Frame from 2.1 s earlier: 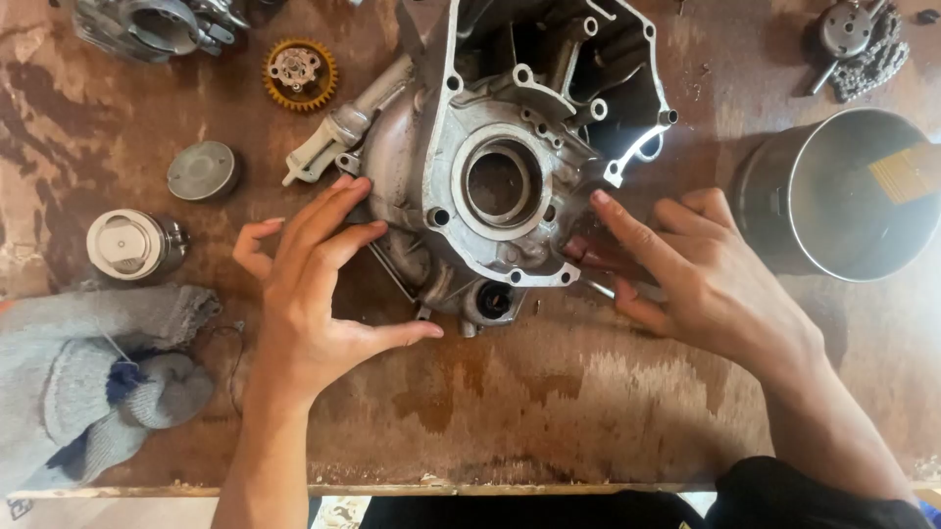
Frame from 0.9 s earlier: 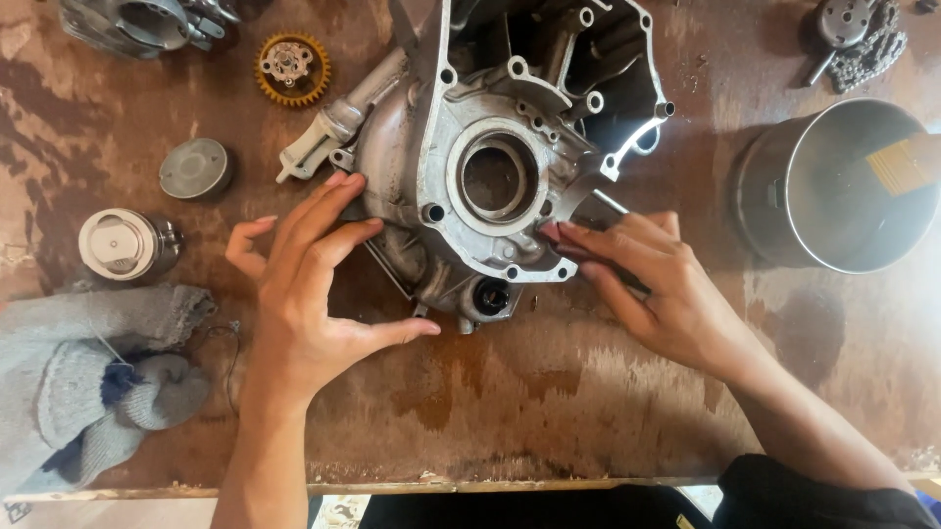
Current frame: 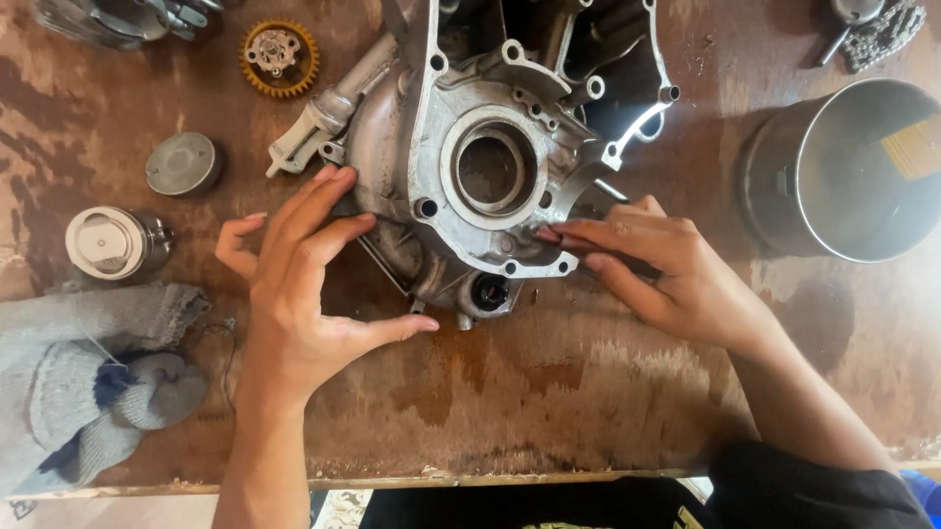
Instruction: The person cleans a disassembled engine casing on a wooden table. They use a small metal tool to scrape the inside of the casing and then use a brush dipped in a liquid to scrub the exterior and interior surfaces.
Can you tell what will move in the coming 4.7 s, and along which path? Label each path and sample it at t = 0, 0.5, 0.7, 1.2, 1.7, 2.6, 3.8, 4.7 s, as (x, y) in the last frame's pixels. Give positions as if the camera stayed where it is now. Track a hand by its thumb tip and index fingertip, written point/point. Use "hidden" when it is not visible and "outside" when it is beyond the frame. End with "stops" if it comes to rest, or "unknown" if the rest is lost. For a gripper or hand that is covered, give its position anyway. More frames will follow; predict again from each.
folded reddish-brown sandpaper strip: (585, 247) (566, 232) (594, 256) (603, 246) (676, 195) (639, 234) (585, 226) (563, 210)
right hand: (592, 266)/(558, 228) (583, 244)/(559, 209) (599, 277)/(569, 237) (604, 269)/(575, 225) (689, 207)/(680, 184) (657, 246)/(664, 236) (617, 266)/(590, 206) (596, 243)/(579, 196)

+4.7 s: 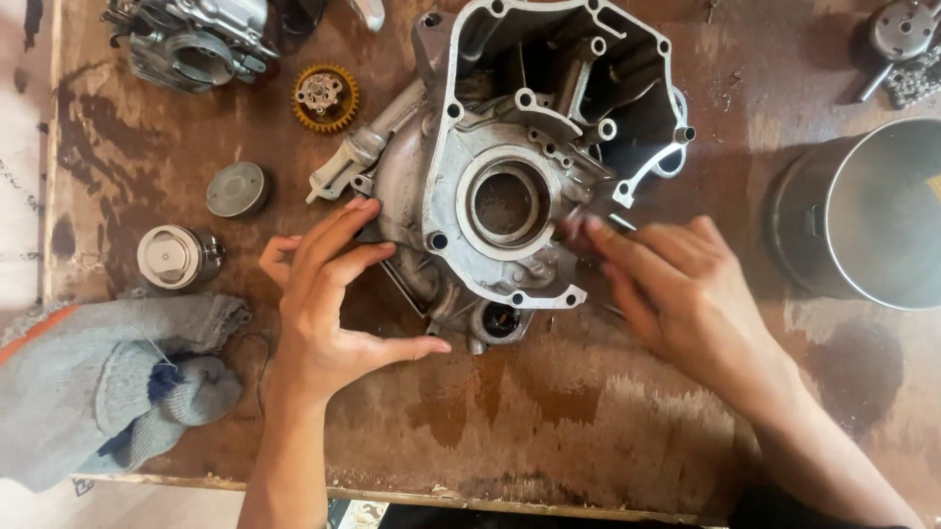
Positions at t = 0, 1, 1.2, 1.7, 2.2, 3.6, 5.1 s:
folded reddish-brown sandpaper strip: (581, 235) (582, 234) (578, 250) (572, 251) (581, 265) (563, 255) (570, 259)
left hand: (448, 345)/(385, 251) (448, 350)/(374, 243) (452, 346)/(370, 241) (452, 345)/(366, 243) (443, 349)/(357, 233) (448, 345)/(365, 232) (448, 363)/(366, 263)
right hand: (613, 270)/(597, 223) (608, 254)/(596, 229) (611, 285)/(601, 253) (598, 294)/(588, 260) (614, 299)/(602, 277) (585, 293)/(563, 268) (598, 287)/(576, 267)

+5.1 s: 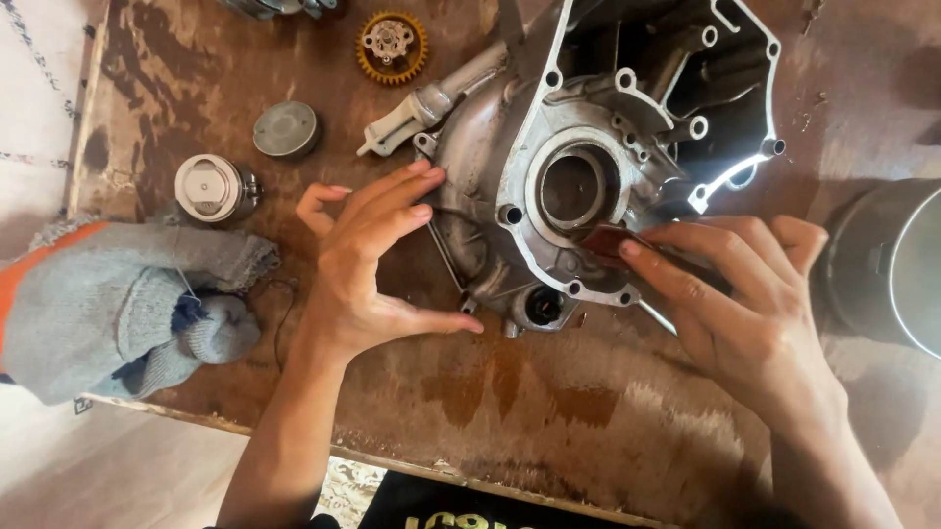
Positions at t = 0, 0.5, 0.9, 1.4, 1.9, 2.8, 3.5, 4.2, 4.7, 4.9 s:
folded reddish-brown sandpaper strip: (625, 247) (619, 237) (593, 228) (569, 243) (597, 233) (557, 189) (578, 108) (522, 161) (516, 191) (526, 189)
right hand: (648, 280)/(632, 255) (653, 245)/(648, 248) (640, 244)/(631, 221) (633, 268)/(597, 247) (646, 240)/(623, 226) (600, 222)/(593, 196) (619, 181)/(600, 84) (570, 195)/(526, 165) (577, 224)/(532, 190) (596, 240)/(530, 192)

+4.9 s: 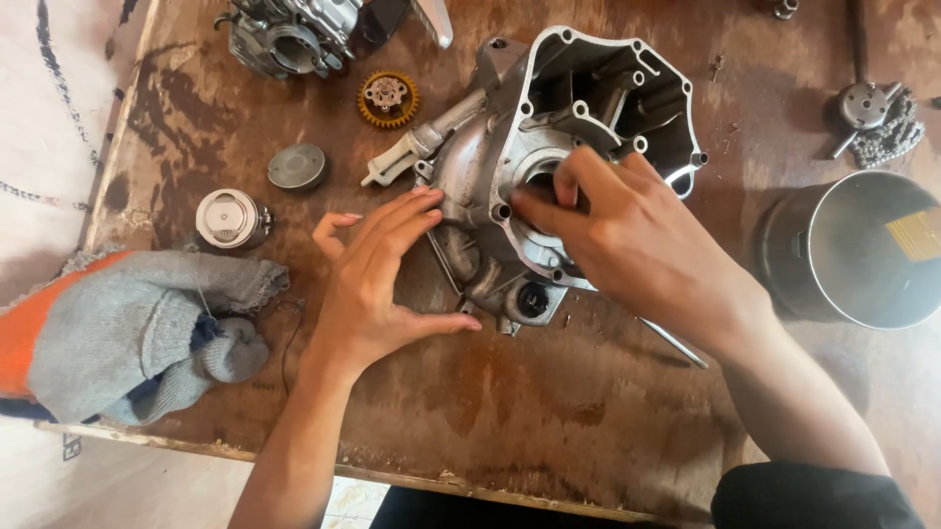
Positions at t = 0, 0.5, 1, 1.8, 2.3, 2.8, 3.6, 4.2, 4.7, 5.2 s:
folded reddish-brown sandpaper strip: (516, 195) (517, 196) (535, 153) (597, 204) (567, 217) (568, 213) (649, 259) (614, 264) (771, 246) (754, 305)
right hand: (576, 234)/(519, 198) (582, 203)/(542, 191) (605, 196)/(554, 154) (626, 230)/(610, 198) (616, 222)/(568, 212) (628, 211)/(581, 193) (640, 310)/(603, 197) (586, 289)/(582, 231) (794, 265)/(828, 248) outside

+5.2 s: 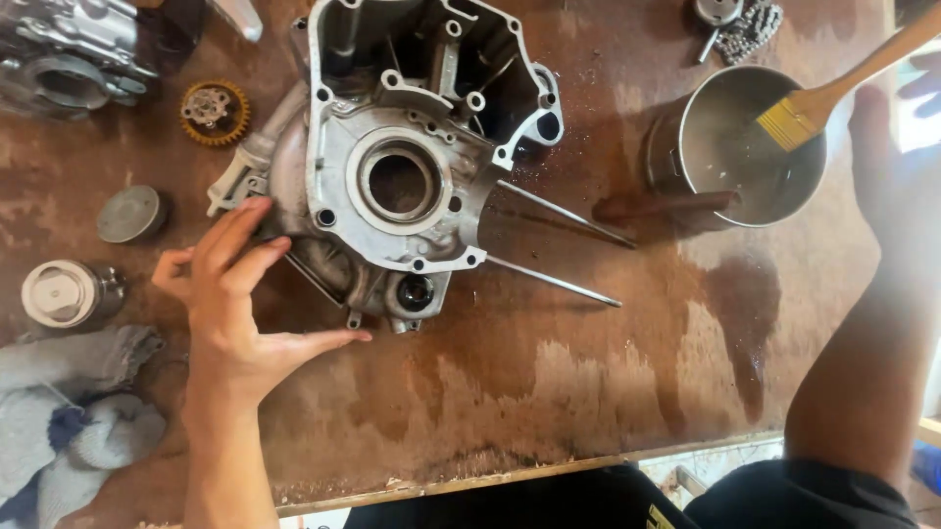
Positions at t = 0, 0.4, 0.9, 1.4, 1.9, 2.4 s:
silver engine casing: (409, 159) (409, 159) (397, 147) (393, 109) (340, 89) (349, 96)
wooden-handled yellow paintbrush: (823, 100) (831, 122) (875, 183) (906, 227) (911, 234) (829, 189)
left hand: (370, 337)/(281, 240) (381, 351)/(244, 232) (359, 368)/(197, 261) (350, 328)/(280, 282) (215, 272)/(273, 257) (311, 284)/(287, 237)
right hand: (871, 126)/(876, 112) (820, 116)/(838, 110) (838, 145)/(834, 132) (866, 141)/(869, 134) (841, 155)/(834, 158) (786, 142)/(783, 141)

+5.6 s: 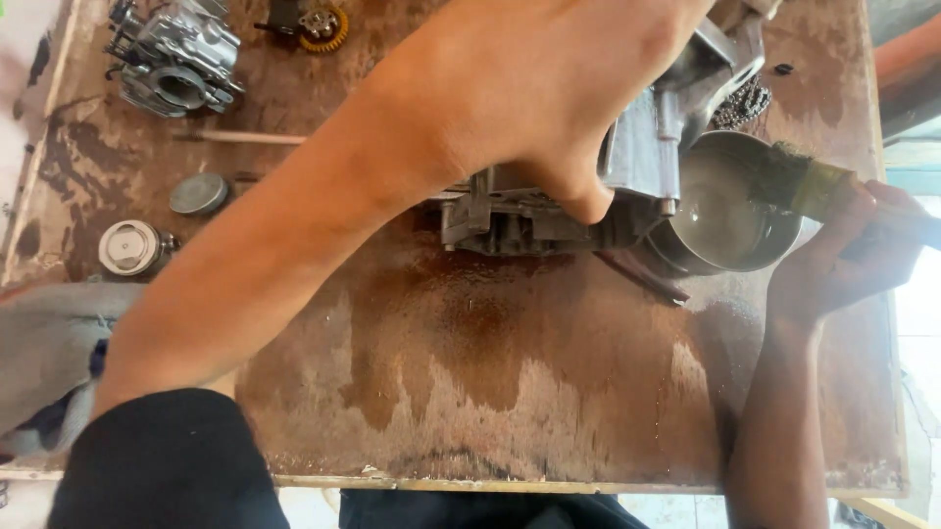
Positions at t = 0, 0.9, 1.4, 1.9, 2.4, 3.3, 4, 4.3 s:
silver engine casing: hidden hidden hidden (541, 102) (511, 97) (508, 89) (525, 94) (521, 96)
wooden-handled yellow paintbrush: (838, 198) (813, 227) (849, 233) (903, 196) (712, 67) outside (769, 2) outside
right hand: (864, 196)/(855, 195) (805, 212)/(803, 209) (889, 237)/(875, 233) outside/(878, 146) (640, 85)/(674, 56) (717, 3)/outside (673, 3)/outside (687, 8)/outside

